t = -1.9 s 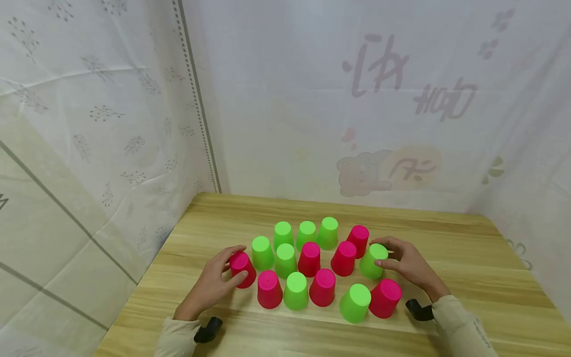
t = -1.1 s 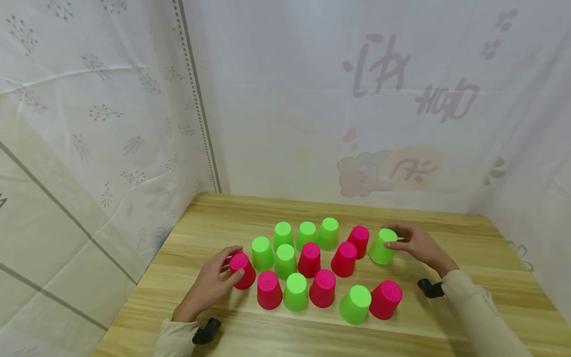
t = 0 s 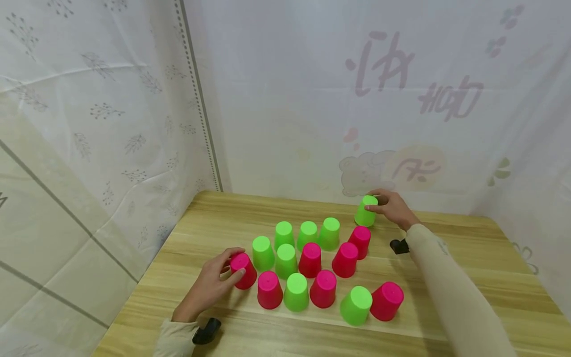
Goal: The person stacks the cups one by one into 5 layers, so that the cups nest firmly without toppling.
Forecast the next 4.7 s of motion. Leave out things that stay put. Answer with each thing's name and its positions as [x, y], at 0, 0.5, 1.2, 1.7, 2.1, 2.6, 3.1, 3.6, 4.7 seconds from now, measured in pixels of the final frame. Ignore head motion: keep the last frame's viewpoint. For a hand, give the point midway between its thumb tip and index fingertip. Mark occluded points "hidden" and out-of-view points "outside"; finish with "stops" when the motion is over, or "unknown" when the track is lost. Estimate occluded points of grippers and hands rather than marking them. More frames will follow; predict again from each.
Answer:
green plastic cup: [367, 211] [361, 208] [354, 207] stops
pink plastic cup: [243, 271] [244, 271] [244, 270] [244, 272] [239, 269] [234, 252] [247, 223] [279, 201] [316, 200]
left hand: [237, 263] [238, 263] [238, 265] [238, 266] [233, 261] [226, 245] [241, 214] [274, 192] [313, 193]
right hand: [359, 203] [353, 199] [347, 198] [350, 195] [360, 194] [369, 215] [371, 252] [376, 275] [383, 294]

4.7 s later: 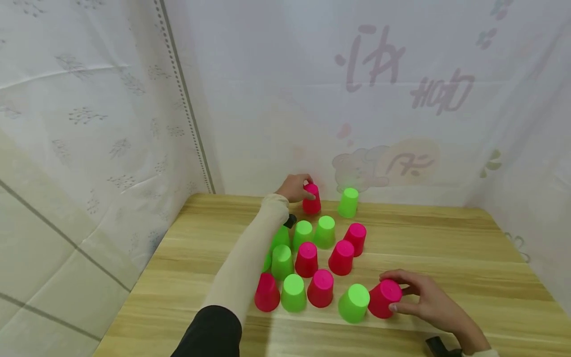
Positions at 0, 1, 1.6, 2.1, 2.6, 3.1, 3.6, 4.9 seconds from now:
pink plastic cup: [310, 199] [323, 203] stops
pink plastic cup: [385, 298] [383, 298] [384, 297] [385, 279] [384, 243] [376, 214] [371, 206] [362, 205]
green plastic cup: [282, 238] [282, 238] [282, 238] [282, 238] [282, 238] [280, 236] [278, 228] [290, 200]
left hand: [307, 192] [319, 194] [306, 189] [288, 203] [272, 232] [272, 235] [271, 222] [285, 193]
right hand: [380, 293] [376, 293] [379, 291] [382, 271] [381, 236] [370, 206] [365, 197] [357, 197]

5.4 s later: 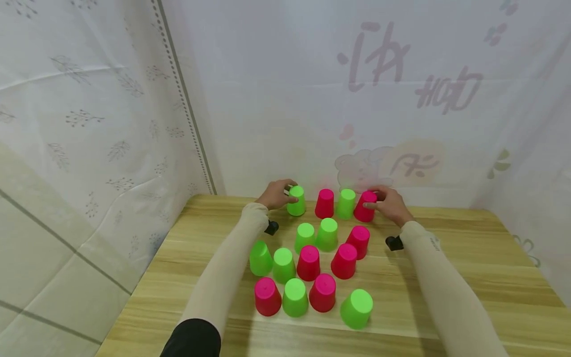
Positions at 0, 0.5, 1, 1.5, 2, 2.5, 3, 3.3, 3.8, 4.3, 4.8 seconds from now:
green plastic cup: [357, 308] [357, 308] [357, 308] [357, 308] [357, 308] [356, 308] [355, 308] [356, 308] [365, 295] [382, 266] [386, 233]
left hand: [291, 193] [292, 193] [297, 194] [299, 194] [280, 188] [252, 204] [256, 239] [255, 248] [253, 251] stops
right hand: [360, 198] [367, 198] [381, 206] [366, 265] [357, 290] [350, 301] [349, 303] [350, 303] [360, 289] [379, 259] [381, 225]

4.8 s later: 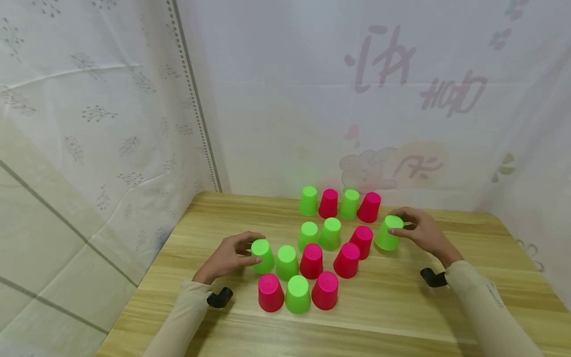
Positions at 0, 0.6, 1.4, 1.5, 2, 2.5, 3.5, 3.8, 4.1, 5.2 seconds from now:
green plastic cup: [389, 233] [392, 216] [391, 210] [391, 210] [395, 204] stops
green plastic cup: [262, 256] [262, 256] [264, 246] [265, 241] [280, 209] [303, 191] [320, 180] stops
left hand: [256, 251] [255, 251] [258, 238] [260, 233] [275, 201] [300, 182] [318, 170] [319, 171] [320, 171] [290, 199]
right hand: [384, 225] [385, 206] [388, 200] [390, 199] [394, 200] [370, 232] [351, 256] [343, 254] [339, 256] [336, 257]

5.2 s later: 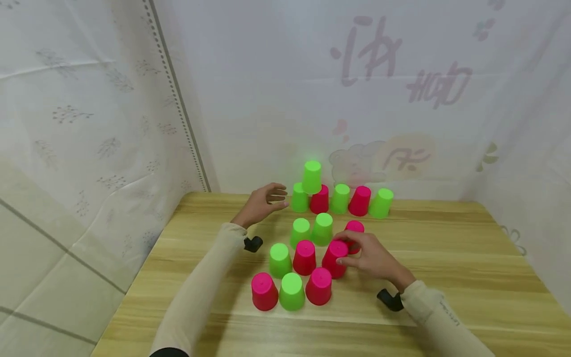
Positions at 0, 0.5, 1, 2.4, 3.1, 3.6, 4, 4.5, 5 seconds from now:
pink plastic cup: [335, 259] [337, 241] [336, 206] [333, 178] [340, 181] stops
green plastic cup: [280, 260] [280, 260] [280, 260] [280, 261] [280, 258] [282, 245] [296, 222] [327, 193] [353, 176]
pink plastic cup: [354, 230] [354, 230] [354, 230] [354, 230] [354, 230] [354, 230] [354, 230] [354, 241] [355, 242]
left hand: [280, 197] [275, 226] [270, 247] [274, 257] [274, 253] [275, 238] [289, 215] [323, 185] [350, 169]
right hand: [328, 253] [330, 234] [330, 198] [328, 168] [343, 175] [349, 205] [342, 228] [343, 232] [344, 235]

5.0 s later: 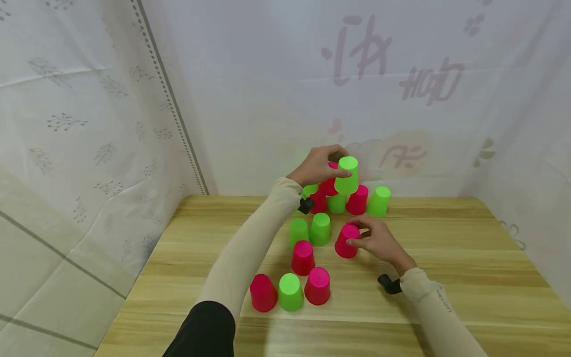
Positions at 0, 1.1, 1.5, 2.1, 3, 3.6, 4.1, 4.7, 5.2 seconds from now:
pink plastic cup: [347, 241] [346, 239] [346, 239] [347, 238] [366, 209] [376, 181] stops
green plastic cup: [299, 232] [299, 232] [299, 232] [299, 232] [299, 232] [298, 233] [298, 233] [295, 231] [294, 207]
left hand: [344, 168] [351, 168] [351, 166] [345, 159] [293, 217] [292, 231] [294, 231] [291, 228] [289, 201]
right hand: [340, 234] [339, 231] [338, 232] [339, 231] [361, 200] [370, 170] [371, 168] [375, 168] [387, 172]

